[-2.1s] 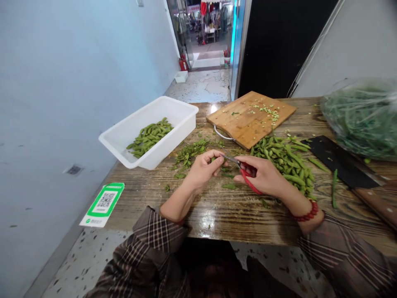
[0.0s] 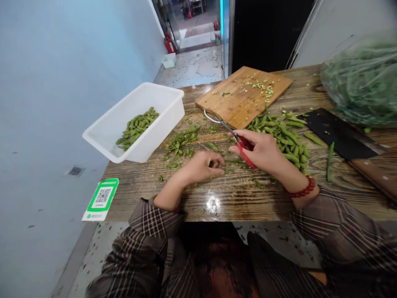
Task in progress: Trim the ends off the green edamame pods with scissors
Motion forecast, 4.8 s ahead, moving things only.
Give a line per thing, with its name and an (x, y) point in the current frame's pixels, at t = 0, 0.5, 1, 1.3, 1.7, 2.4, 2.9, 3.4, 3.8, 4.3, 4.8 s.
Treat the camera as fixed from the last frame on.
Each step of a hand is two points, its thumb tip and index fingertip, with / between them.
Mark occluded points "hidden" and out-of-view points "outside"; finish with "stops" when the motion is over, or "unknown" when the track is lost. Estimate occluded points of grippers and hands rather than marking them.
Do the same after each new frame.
red-handled scissors: (238, 142) (235, 152) (232, 153) (232, 155) (233, 150) (230, 151) (255, 125) (297, 103) (276, 112) (244, 145) (234, 150)
green edamame pod: (226, 171) (212, 145) (206, 148) (205, 150) (207, 142) (210, 143) (202, 151) hidden hidden hidden hidden
green edamame pod: hidden hidden hidden hidden hidden hidden hidden hidden (223, 142) (212, 140) (212, 148)
left hand: (224, 173)/(224, 169) (215, 146)/(214, 150) (217, 150)/(218, 152) (219, 152)/(216, 154) (208, 142)/(206, 143) (215, 145)/(212, 144) (210, 140)/(206, 145) (252, 152)/(252, 149) (242, 149)/(234, 149) (224, 141)/(222, 142) (226, 149)/(227, 150)
right hand: (229, 149)/(230, 137) (226, 159)/(225, 144) (226, 165)/(224, 154) (227, 165)/(226, 159) (225, 160)/(226, 147) (223, 161)/(222, 151) (244, 134)/(244, 123) (287, 97)/(283, 94) (265, 116)/(261, 106) (235, 155)/(232, 140) (228, 160)/(225, 149)

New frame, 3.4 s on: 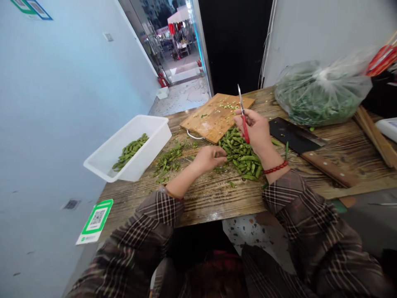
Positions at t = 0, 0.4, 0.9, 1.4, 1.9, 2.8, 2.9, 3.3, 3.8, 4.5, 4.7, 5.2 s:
red-handled scissors: (244, 119) (232, 127) (216, 154) (210, 160) (212, 156) (211, 158) (210, 158) (221, 141) (278, 102) (266, 105) (267, 106) (262, 108)
green edamame pod: hidden (200, 154) (189, 154) (191, 160) (190, 153) (191, 155) (191, 156) (173, 162) hidden hidden hidden hidden
left hand: (226, 159)/(226, 158) (214, 158)/(210, 159) (197, 153)/(198, 154) (201, 159)/(204, 160) (191, 154)/(192, 153) (194, 157)/(194, 156) (193, 156)/(193, 155) (177, 150)/(175, 152) (139, 143)/(133, 132) (243, 229)/(254, 197) (228, 206)/(237, 180) (189, 147)/(190, 143)
right hand: (234, 116)/(235, 114) (223, 131)/(222, 124) (210, 163)/(208, 152) (205, 169)/(204, 160) (206, 164)/(206, 154) (203, 167)/(203, 159) (204, 167)/(204, 159) (214, 147)/(216, 136) (268, 97)/(265, 96) (257, 104)/(258, 102) (257, 105)/(257, 102) (252, 104)/(253, 104)

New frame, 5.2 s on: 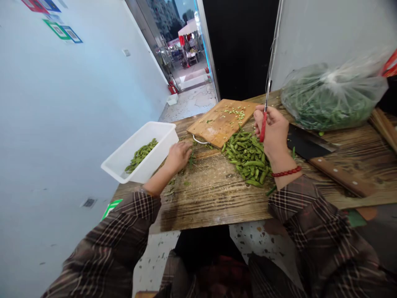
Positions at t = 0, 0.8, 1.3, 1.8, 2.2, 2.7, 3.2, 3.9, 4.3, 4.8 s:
red-handled scissors: (265, 114) (256, 118) (241, 129) (225, 145) (214, 162) (212, 167) (215, 160) (213, 165) (215, 165) (220, 155)
pile of untrimmed edamame pods: (247, 155) (237, 156) (221, 152) stops
left hand: (194, 151)/(195, 147) (227, 176)/(235, 169) (194, 159)/(197, 157) (199, 165)/(199, 165) (199, 162)/(200, 161) (203, 166)/(203, 164) (194, 158)/(194, 159) (200, 162)/(199, 161) (198, 161)/(197, 160) (211, 166)/(210, 166)
right hand: (254, 111)/(256, 110) (246, 120)/(248, 115) (231, 134)/(234, 125) (219, 151)/(219, 140) (211, 171)/(208, 159) (208, 176)/(206, 163) (209, 168)/(210, 156) (207, 174)/(205, 161) (210, 172)/(208, 164) (214, 160)/(214, 151)

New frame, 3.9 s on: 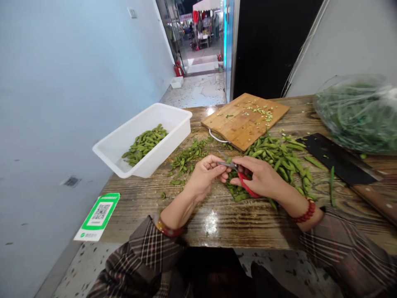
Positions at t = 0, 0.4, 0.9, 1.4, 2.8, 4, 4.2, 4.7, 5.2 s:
red-handled scissors: (239, 171) (242, 171) (250, 160) (248, 159) (250, 157) (242, 170) (249, 160) stops
green edamame pod: hidden hidden (237, 172) (225, 158) hidden (223, 165) (216, 162) hidden hidden
left hand: (229, 167)/(224, 164) (225, 164)/(221, 162) (236, 172)/(233, 171) (220, 160)/(217, 162) (225, 170)/(228, 168) (229, 166)/(226, 166) (222, 161)/(221, 160) (228, 170)/(230, 170) (217, 160)/(217, 156)
right hand: (232, 181)/(230, 164) (236, 180)/(232, 168) (243, 166)/(241, 153) (242, 170)/(240, 154) (243, 162)/(243, 150) (236, 178)/(233, 169) (241, 168)/(240, 156) (240, 168)/(240, 155) (242, 166)/(242, 153)

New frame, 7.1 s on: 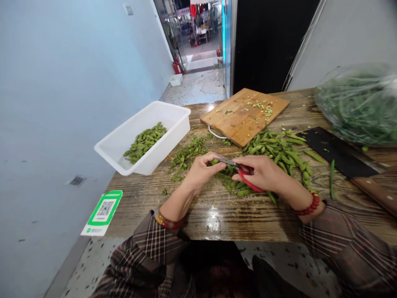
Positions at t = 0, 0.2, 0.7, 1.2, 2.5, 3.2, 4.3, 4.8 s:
green edamame pod: (216, 162) (215, 162) (214, 153) (215, 160) hidden hidden hidden hidden
green edamame pod: hidden hidden hidden hidden (220, 163) (218, 166) (210, 156) (215, 158)
left hand: (228, 166)/(225, 164) (227, 165)/(223, 164) (218, 155)/(213, 155) (227, 160)/(220, 162) (224, 167)/(221, 166) (230, 171)/(230, 169) (219, 158)/(214, 157) (219, 157)/(212, 155)
right hand: (233, 179)/(232, 169) (233, 178)/(234, 172) (234, 174)/(232, 159) (231, 177)/(229, 163) (235, 171)/(232, 156) (232, 180)/(228, 164) (235, 171)/(233, 160) (231, 176)/(229, 160)

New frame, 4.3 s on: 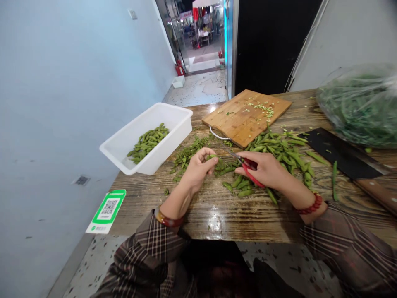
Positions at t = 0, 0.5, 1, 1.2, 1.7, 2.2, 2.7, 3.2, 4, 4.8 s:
green edamame pod: (212, 156) (216, 158) (212, 156) (204, 159) hidden hidden hidden hidden hidden hidden
green edamame pod: hidden hidden hidden hidden (230, 169) (222, 160) (216, 165) (216, 166) (219, 160) (214, 157)
left hand: (220, 159)/(215, 158) (220, 157)/(214, 156) (220, 157)/(216, 155) (207, 149)/(206, 154) (229, 173)/(230, 172) (225, 162)/(222, 164) (229, 168)/(228, 168) (228, 170)/(223, 170) (223, 161)/(217, 160) (212, 158)/(208, 156)
right hand: (236, 172)/(235, 160) (232, 176)/(230, 160) (233, 174)/(232, 162) (238, 165)/(238, 154) (237, 165)/(238, 153) (236, 172)/(234, 158) (234, 179)/(232, 168) (234, 180)/(234, 173) (232, 176)/(232, 163) (234, 173)/(235, 168)

